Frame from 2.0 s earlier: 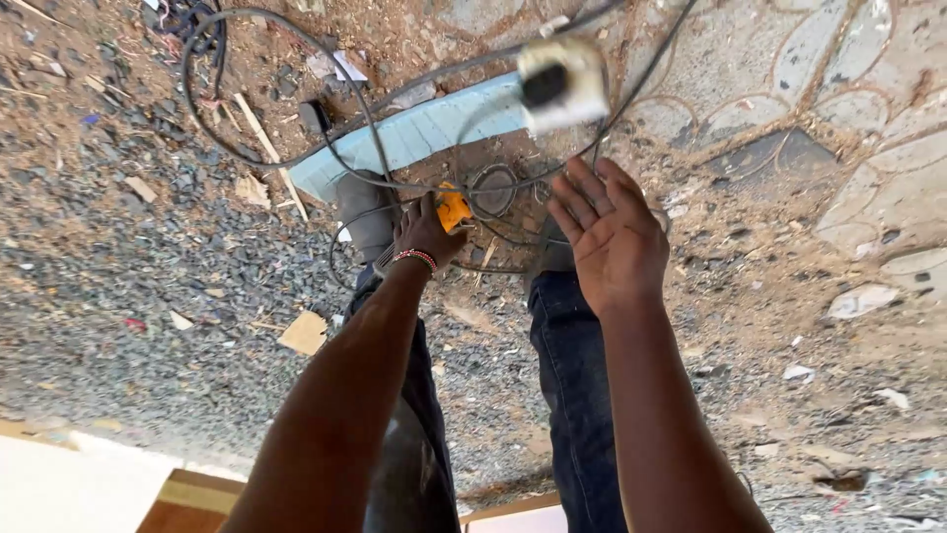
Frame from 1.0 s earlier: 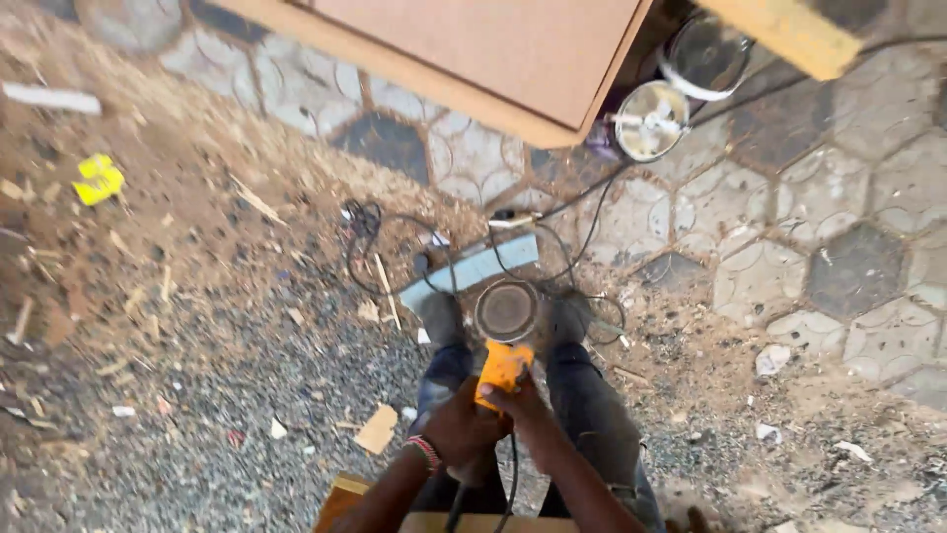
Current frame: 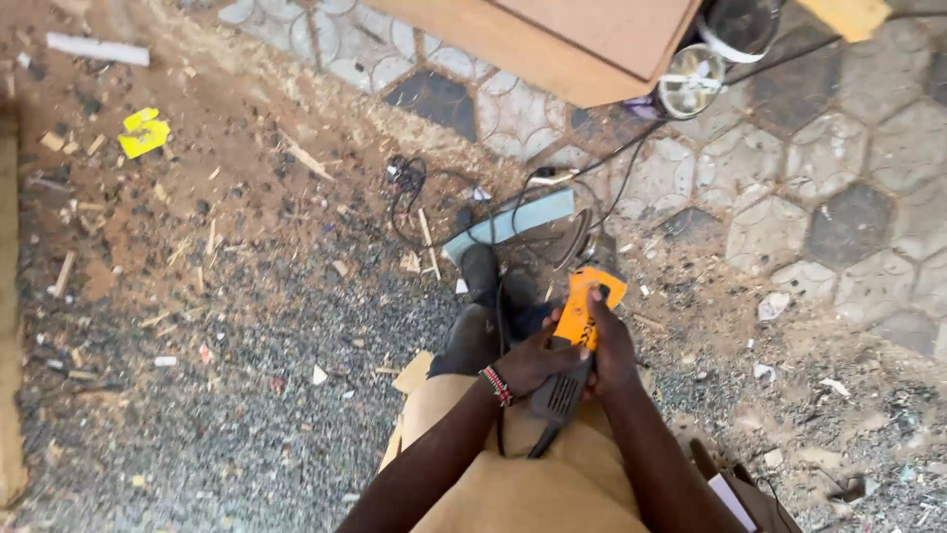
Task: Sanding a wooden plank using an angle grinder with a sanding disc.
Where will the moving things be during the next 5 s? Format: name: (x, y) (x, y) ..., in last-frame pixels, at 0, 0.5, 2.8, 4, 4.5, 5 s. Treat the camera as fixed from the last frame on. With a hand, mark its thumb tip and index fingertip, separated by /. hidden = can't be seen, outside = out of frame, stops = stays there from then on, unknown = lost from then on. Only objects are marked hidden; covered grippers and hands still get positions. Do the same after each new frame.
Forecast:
orange angle grinder: (582, 318) (589, 317) hidden (626, 220) (649, 177) (749, 57)
long narrow wooden plank: (846, 15) (846, 15) outside outside outside outside
left hand: (603, 344)/(589, 321) (590, 348)/(590, 346) outside outside outside outside

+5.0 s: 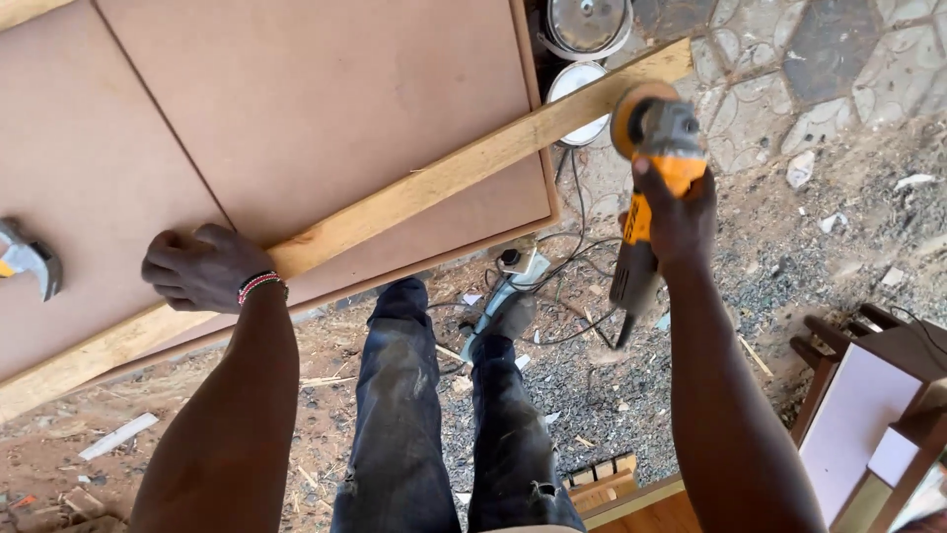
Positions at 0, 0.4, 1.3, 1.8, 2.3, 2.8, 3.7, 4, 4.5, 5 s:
orange angle grinder: (658, 190) (618, 180) (597, 195) (571, 196) (698, 138) (646, 151) (664, 121) (648, 148) (569, 171) (673, 125)
right hand: (638, 166)/(658, 161) (586, 166)/(616, 153) (562, 198)/(582, 191) (540, 203)/(563, 180) (667, 119)/(679, 142) (613, 143)/(631, 145) (632, 106)/(650, 131) (616, 141)/(628, 156) (536, 181)/(551, 175) (641, 105)/(653, 133)

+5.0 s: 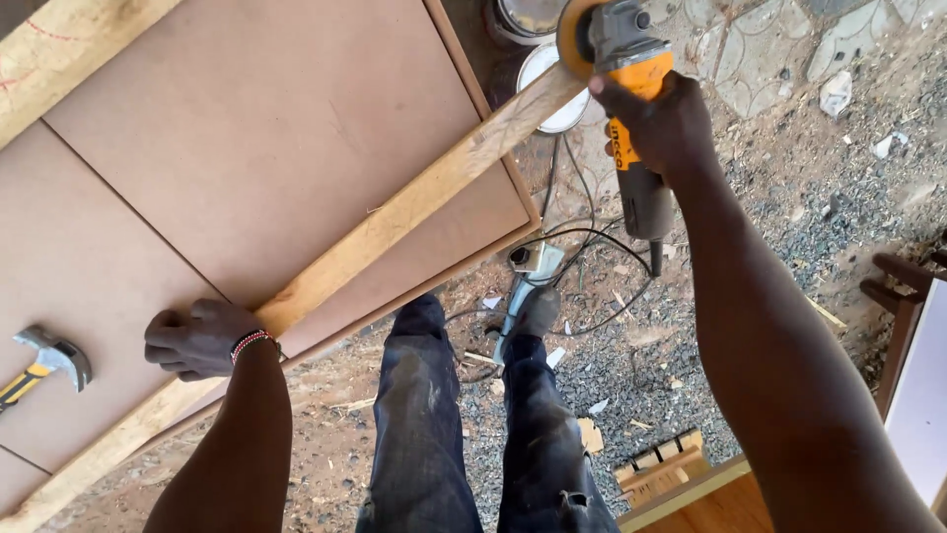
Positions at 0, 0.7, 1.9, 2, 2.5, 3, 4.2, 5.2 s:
orange angle grinder: (633, 104) (529, 212) (627, 125) (656, 97) (549, 197) (620, 152) (491, 244) (500, 228)
long narrow wooden plank: (326, 275) (326, 265) (340, 266) stops
right hand: (592, 91)/(615, 115) (496, 233)/(517, 209) (579, 122)/(605, 132) (614, 86)/(627, 103) (519, 211)/(540, 196) (588, 152)/(603, 156) (463, 268)/(483, 234) (461, 243)/(483, 224)

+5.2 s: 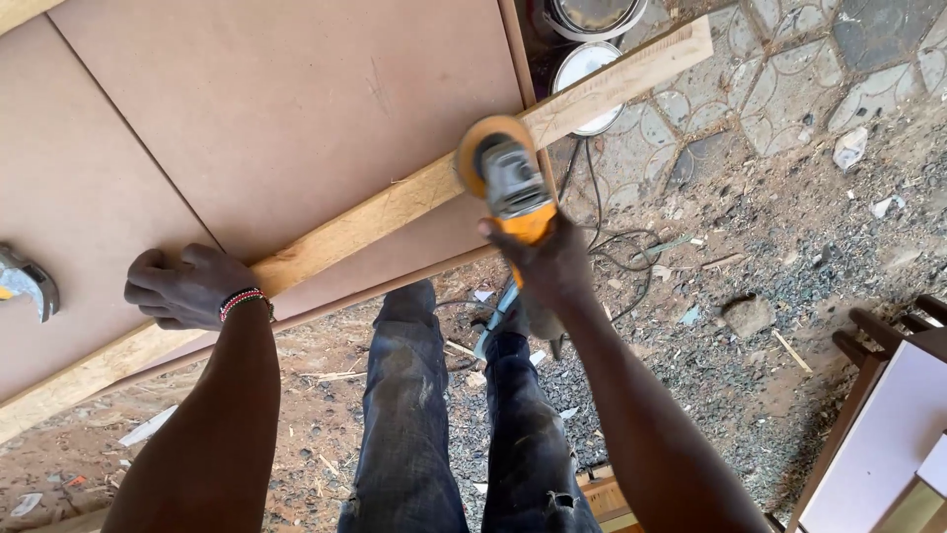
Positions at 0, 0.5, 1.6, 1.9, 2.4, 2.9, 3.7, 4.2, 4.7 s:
orange angle grinder: (524, 222) (452, 262) (537, 206) (486, 222) (522, 236) (453, 282) (516, 287) (399, 314) (334, 320)
long narrow wooden plank: (348, 232) (343, 232) (335, 236) (336, 235) (344, 231) (345, 229) (348, 232) (287, 270) (249, 289)
left hand: (190, 263)/(165, 259) (188, 259)/(167, 255) (168, 257)/(165, 249) (171, 257)/(167, 250) (168, 256)/(165, 248) (167, 258)/(168, 250) (168, 255)/(164, 253) (92, 286)/(104, 283) (84, 287)/(88, 282)
right hand: (483, 231)/(506, 216) (417, 275)/(450, 247) (496, 203)/(522, 208) (443, 233)/(471, 225) (475, 244)/(499, 239) (416, 296)/(446, 271) (469, 302)/(502, 269) (364, 337)/(397, 290) (300, 343)/(338, 302)

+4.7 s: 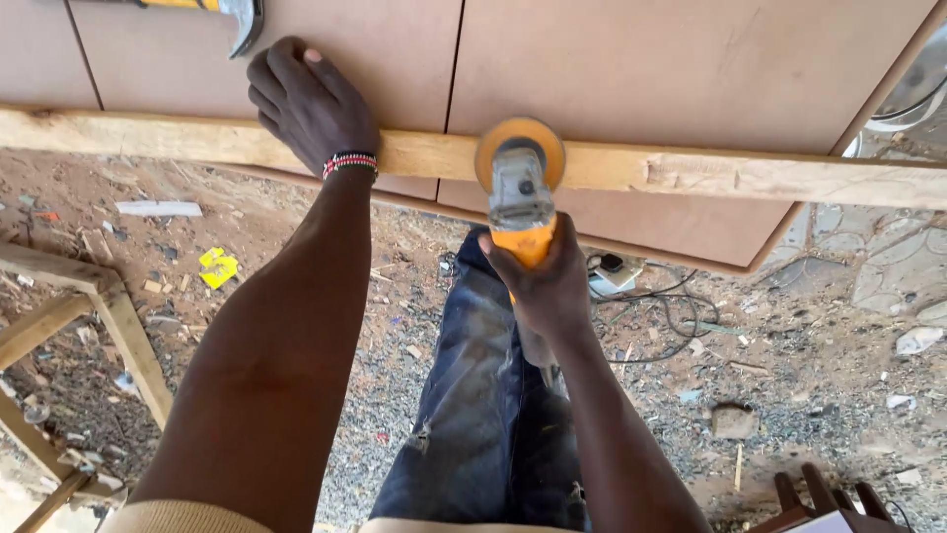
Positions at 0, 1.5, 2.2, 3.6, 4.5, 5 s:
orange angle grinder: (524, 240) (693, 244) (529, 244) (584, 265) (531, 221) (579, 222)
long narrow wooden plank: (444, 157) (505, 156) (477, 151) (474, 148) (473, 147) (490, 154)
right hand: (486, 244)/(528, 224) (676, 226)/(669, 233) (490, 242)/(506, 235) (556, 251)/(560, 255) (498, 217)/(510, 219) (551, 213)/(559, 223)

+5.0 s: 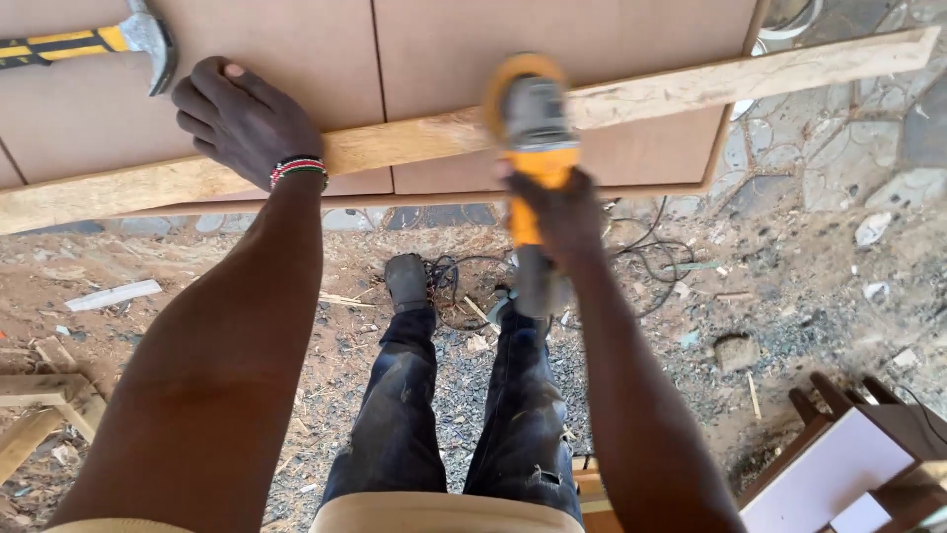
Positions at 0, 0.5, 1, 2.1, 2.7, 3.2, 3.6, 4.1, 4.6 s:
orange angle grinder: (539, 172) (551, 186) (616, 175) (605, 203) (623, 196) (794, 155) (658, 170) (902, 114) (741, 151)
long narrow wooden plank: (436, 136) (426, 137) (424, 136) (430, 131) (437, 132) (446, 131) (455, 124) (462, 134) (453, 132)
right hand: (509, 169)/(520, 180) (516, 187)/(525, 193) (594, 156)/(593, 173) (574, 201)/(580, 200) (600, 181)/(599, 193) (790, 128)/(764, 146) (635, 171)/(638, 178) (930, 65)/(881, 89) (721, 151)/(720, 161)

